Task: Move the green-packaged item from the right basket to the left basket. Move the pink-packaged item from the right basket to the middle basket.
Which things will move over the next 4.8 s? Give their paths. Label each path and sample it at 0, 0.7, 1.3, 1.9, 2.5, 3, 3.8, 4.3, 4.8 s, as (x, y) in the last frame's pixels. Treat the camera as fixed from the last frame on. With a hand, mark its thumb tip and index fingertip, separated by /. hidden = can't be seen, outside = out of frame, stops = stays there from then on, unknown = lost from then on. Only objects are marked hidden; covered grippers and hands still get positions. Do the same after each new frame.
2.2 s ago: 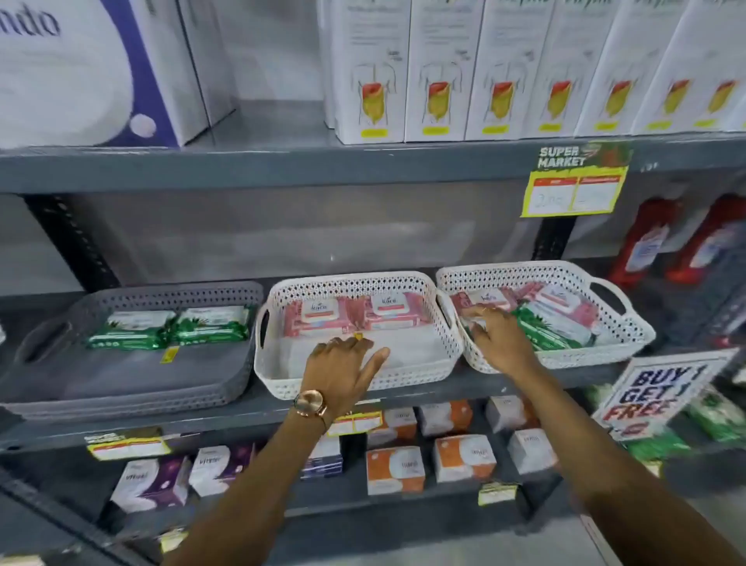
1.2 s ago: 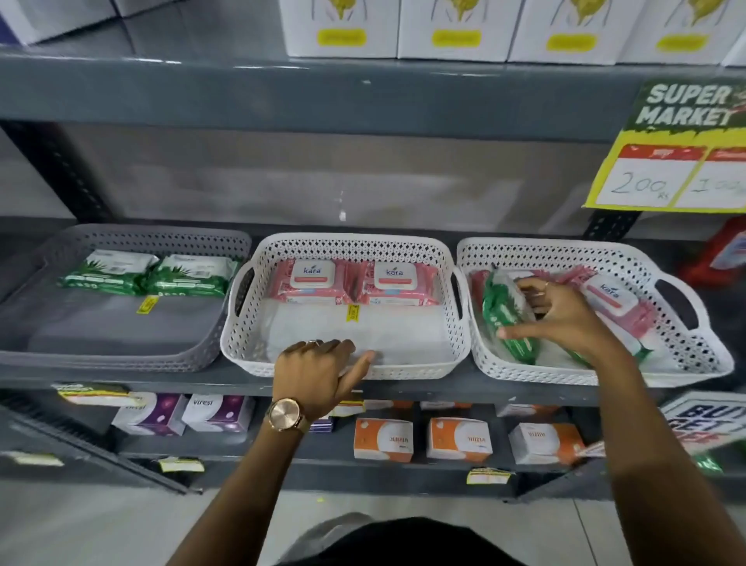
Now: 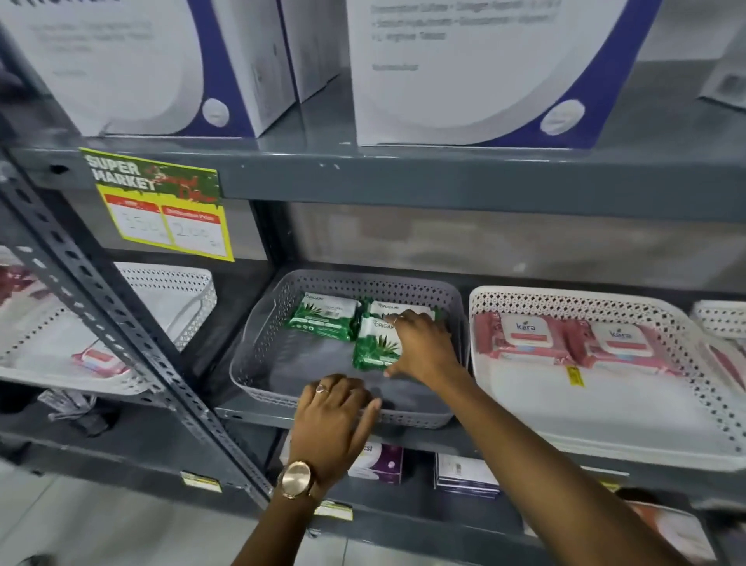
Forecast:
green wipes pack: (390, 344) (405, 364) stops
green wipes pack: outside outside outside outside (534, 324) (322, 337) (302, 354) stops
pink Kara wipes pack: (731, 362) (731, 362) (731, 362) (731, 362) (731, 362) (731, 362) (731, 362) (731, 362) outside
left hand: (374, 399)/(366, 406) (580, 407)/(551, 394) outside/(745, 452) outside/(737, 468) (482, 434)/(482, 419) (313, 399)/(309, 406) (524, 407)/(486, 371) outside/(680, 439) (741, 446)/(667, 463)
right hand: (383, 376)/(386, 314) (547, 326)/(551, 305) outside outside (528, 359)/(551, 301) (301, 363)/(323, 307) (506, 314)/(512, 289) outside outside

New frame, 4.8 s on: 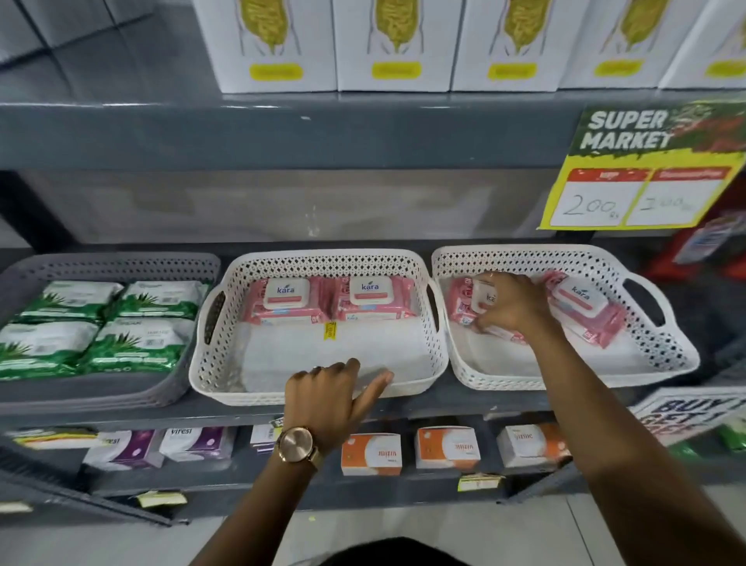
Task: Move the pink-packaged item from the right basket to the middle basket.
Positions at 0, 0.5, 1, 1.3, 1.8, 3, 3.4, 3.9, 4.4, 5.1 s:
pink Kara wipes pack: (481, 306) (452, 260) (357, 321) (363, 335) (370, 339) (370, 339) (365, 340) (373, 342) stops
pink Kara wipes pack: (583, 305) (583, 305) (583, 305) (583, 305) (577, 307) (278, 330) (285, 342) (290, 346) (285, 350) (292, 350)
left hand: (389, 372)/(351, 396) (347, 380)/(312, 399) (357, 382)/(320, 396) (392, 383)/(360, 384) (468, 377)/(430, 377) (266, 399)/(261, 395) (301, 352)/(293, 302) (308, 353)/(289, 309) (305, 304)/(289, 265) (307, 306)/(298, 277)
right hand: (471, 330)/(478, 280) (427, 296)/(456, 240) (344, 352)/(350, 289) (356, 352)/(369, 287) (524, 313)/(549, 286) (260, 364)/(265, 297) (314, 351)/(345, 300) (347, 354)/(356, 314) (331, 299)/(354, 266) (343, 296)/(355, 271)

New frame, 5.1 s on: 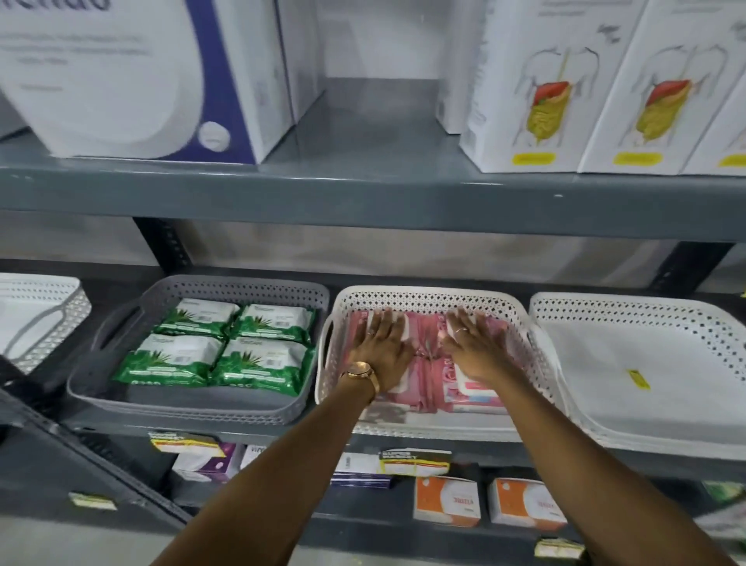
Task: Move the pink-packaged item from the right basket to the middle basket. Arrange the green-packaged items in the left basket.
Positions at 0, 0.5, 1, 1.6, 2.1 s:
green wipes pack: (263, 364) (244, 362) (257, 369) (273, 371) (275, 374)
green wipes pack: (170, 358) (189, 353) (199, 364) (207, 369) (205, 374)
left hand: (411, 341)/(400, 312) (185, 353)/(187, 330) (172, 370)/(193, 339) (212, 327)/(207, 295) (217, 331)/(211, 297)
right hand: (444, 334)/(452, 309) (224, 360)/(231, 337) (228, 387)/(233, 352) (229, 331)/(255, 303) (232, 333)/(258, 304)

